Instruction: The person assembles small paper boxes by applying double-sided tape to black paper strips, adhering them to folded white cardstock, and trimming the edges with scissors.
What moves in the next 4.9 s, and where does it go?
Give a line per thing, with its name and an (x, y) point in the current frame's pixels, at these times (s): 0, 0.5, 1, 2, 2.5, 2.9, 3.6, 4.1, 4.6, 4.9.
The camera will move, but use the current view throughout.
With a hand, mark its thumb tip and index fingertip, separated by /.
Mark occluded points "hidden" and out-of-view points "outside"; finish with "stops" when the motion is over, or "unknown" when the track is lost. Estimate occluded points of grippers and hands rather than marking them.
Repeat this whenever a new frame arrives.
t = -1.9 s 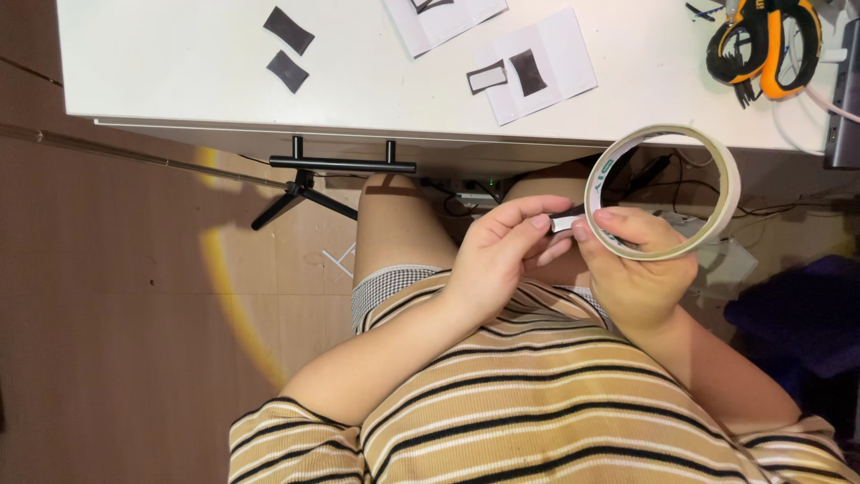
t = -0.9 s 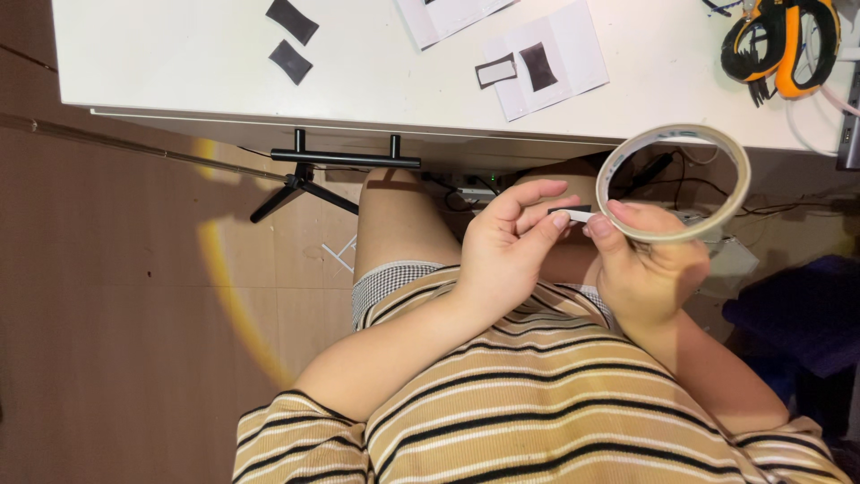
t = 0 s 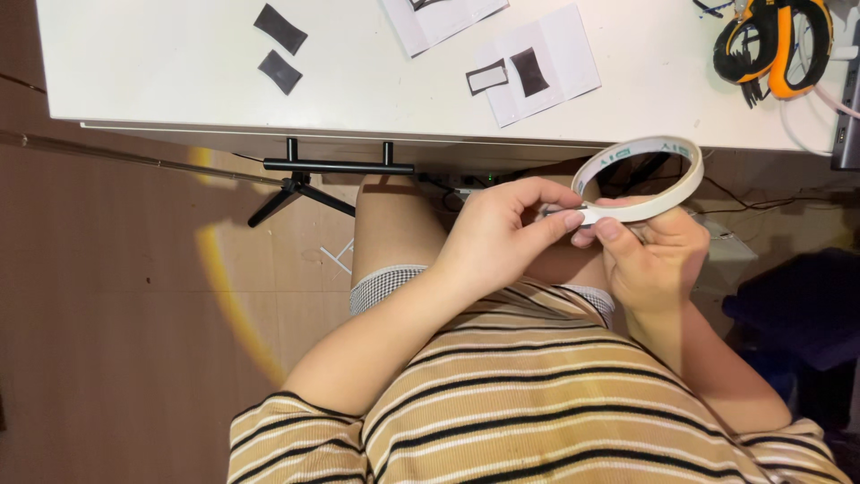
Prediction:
roll of double-sided tape: (637, 180) (667, 211) (792, 41) (823, 1) (776, 1) stops
folded white card with blue back and black patch: (533, 69) (533, 69) (533, 69) (533, 69) (533, 69) (568, 66) (566, 99) (567, 77) (574, 47) (579, 55)
black paper strip with white tape: (567, 212) (560, 219) (494, 131) outside stops
black paper strip with white tape: (486, 77) (486, 77) (486, 77) (486, 77) (489, 76) (445, 91) (417, 109) (410, 105) stops
left hand: (577, 219)/(577, 200) (576, 224)/(576, 234) (482, 133)/(499, 117) (436, 48)/(438, 32) (490, 98)/(493, 81) (444, 101)/(439, 101) (397, 109)/(413, 109) (523, 141)/(541, 126) (514, 154)/(531, 138) (483, 149)/(500, 140)
right hand: (599, 215)/(604, 204) (581, 226)/(595, 227) (748, 112)/(736, 99) (750, 65)/(770, 76) (665, 16)/(647, 16) (606, 123)/(610, 87) (573, 133)/(581, 120) (573, 87)/(572, 84) (585, 107)/(569, 109) (580, 102)/(579, 95)

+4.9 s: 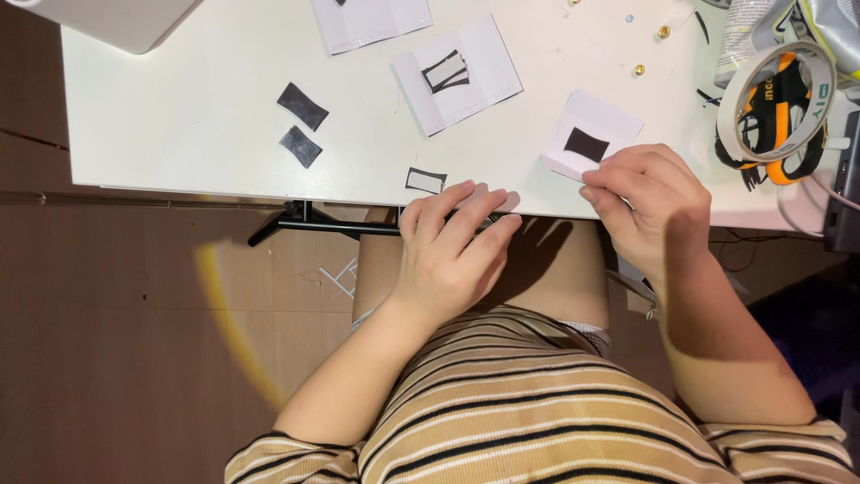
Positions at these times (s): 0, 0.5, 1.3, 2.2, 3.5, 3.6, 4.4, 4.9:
folded white card with blue back and black patch: (589, 140) (572, 168) (574, 162) (574, 158) (581, 164) (581, 165) (575, 163) (580, 158)
left hand: (495, 226)/(512, 220) (491, 229)/(509, 222) (534, 227)/(556, 194) (539, 209)/(553, 192) (535, 218)/(550, 191) (534, 219)/(550, 191) (550, 221)/(566, 194) (586, 210)/(596, 201)
right hand: (587, 179)/(587, 173) (607, 194)/(603, 195) (594, 170)/(564, 169) (591, 176)/(561, 169) (580, 174)/(600, 182) (579, 172)/(602, 179) (619, 168)/(604, 159) (724, 125)/(744, 116)

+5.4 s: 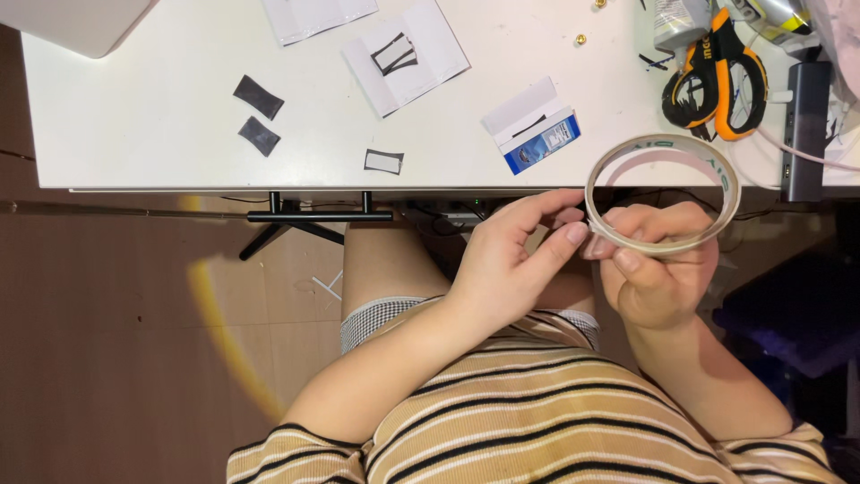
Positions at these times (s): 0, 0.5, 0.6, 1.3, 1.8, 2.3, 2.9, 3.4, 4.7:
roll of double-sided tape: (662, 195) (643, 181) (632, 182) (646, 59) (615, 62) (621, 56) (644, 51) (608, 59) (634, 93)
left hand: (580, 232)/(583, 196) (560, 230)/(562, 222) (551, 225)/(553, 222) (493, 193)/(496, 164) (511, 180)/(510, 168) (510, 183)/(511, 167) (512, 181)/(511, 168) (513, 180)/(511, 167) (534, 156)/(524, 151)
right hand: (626, 245)/(647, 232) (583, 234)/(582, 220) (608, 224)/(598, 204) (583, 125)/(600, 112) (556, 135)/(570, 119) (557, 127)/(567, 117) (568, 113)/(584, 92) (566, 117)/(580, 105) (625, 104)/(618, 113)

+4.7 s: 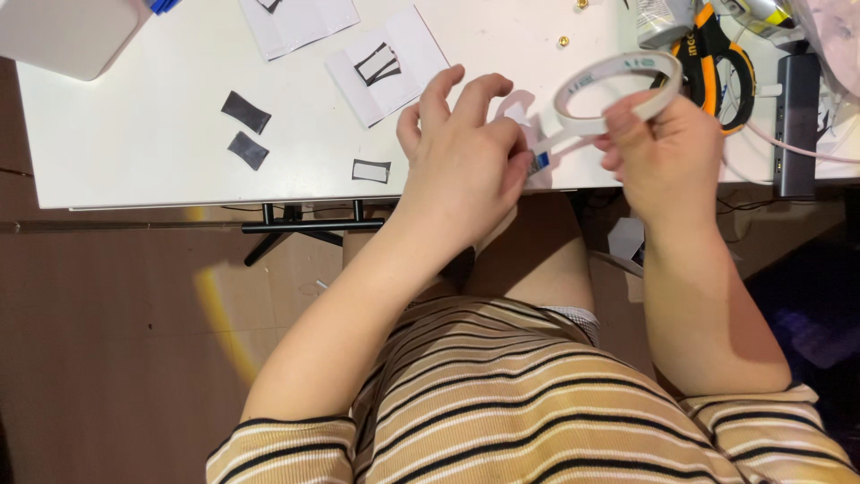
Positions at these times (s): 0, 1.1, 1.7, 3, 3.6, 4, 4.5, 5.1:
roll of double-sided tape: (617, 93) (588, 81) stops
orange and black scissors: (708, 65) (744, 76) (623, 247) (588, 239) (588, 234) (643, 228) (650, 186) (607, 189)
folded white card with blue back and black patch: (528, 140) (522, 145) (529, 149) (544, 156) (535, 149) (493, 170) (510, 211) (516, 260)
left hand: (521, 158)/(511, 154) (511, 140)/(503, 141) (519, 142)/(510, 156) (534, 141)/(533, 164) (528, 143)/(521, 154) (482, 184)/(492, 190) (495, 231)/(488, 225) (497, 242)/(498, 244)
right hand: (611, 103)/(606, 111) (758, 101)/(786, 57) (642, 299)/(628, 231) (590, 288)/(588, 230) (590, 284)/(591, 225) (642, 299)/(613, 222) (618, 245)/(614, 190) (571, 252)/(586, 187)

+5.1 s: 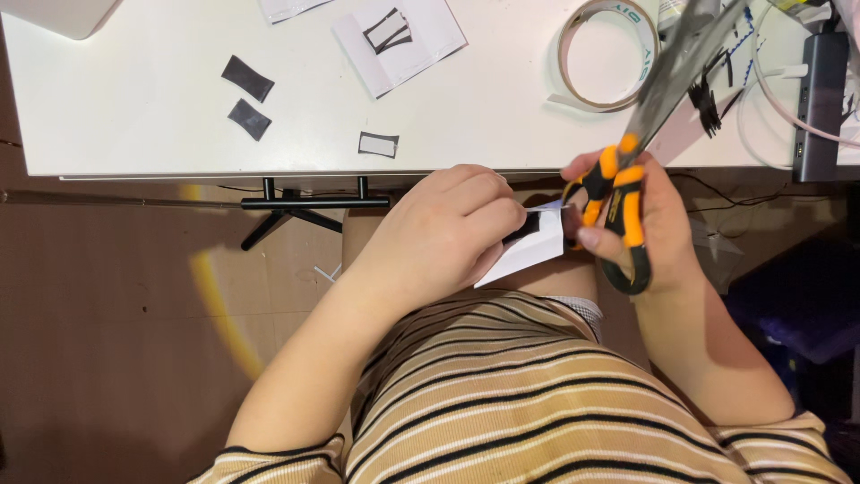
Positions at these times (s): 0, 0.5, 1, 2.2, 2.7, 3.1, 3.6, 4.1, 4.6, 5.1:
orange and black scissors: (626, 168) (629, 279) (624, 310) (651, 326) (679, 257) (704, 232) (633, 246) (591, 289) stops
folded white card with blue back and black patch: (529, 239) (561, 278) (570, 295) (601, 300) (599, 309) (594, 260) (538, 225) (520, 221) (536, 223) (539, 218)
left hand: (509, 221)/(510, 223) (548, 303)/(520, 264) (546, 324)/(540, 275) (581, 328)/(573, 277) (582, 330)/(578, 285) (559, 286)/(575, 204) (518, 241)/(525, 226) (476, 225)/(518, 239) (481, 229)/(528, 245) (488, 226)/(528, 243)
right hand: (583, 235)/(601, 169) (609, 316)/(582, 239) (617, 353)/(597, 268) (619, 346)/(606, 290) (638, 317)/(631, 253) (635, 258)/(669, 218) (556, 250)/(624, 217) (603, 353)/(561, 258) (589, 358)/(552, 260) (587, 357)/(550, 261)

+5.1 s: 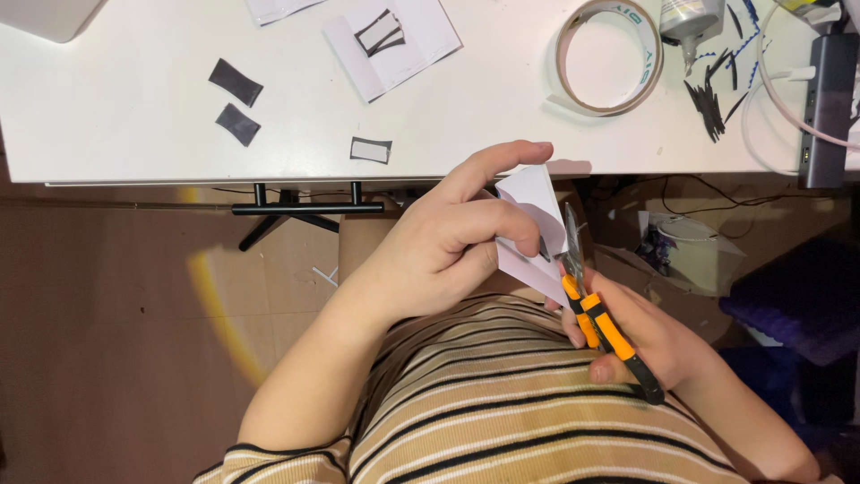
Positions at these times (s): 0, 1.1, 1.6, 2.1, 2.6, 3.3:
folded white card with blue back and black patch: (535, 231) (537, 232) (536, 232) (535, 234) (541, 232) (554, 234)
left hand: (483, 239)/(523, 257) (486, 234)/(531, 248) (482, 235)/(527, 249) (489, 235)/(524, 251) (508, 225)/(527, 246) (527, 225)/(543, 246)
right hand: (586, 370)/(548, 269) (574, 353)/(557, 295) (566, 346)/(566, 314) (576, 354)/(558, 297) (581, 354)/(559, 287) (573, 336)/(577, 310)

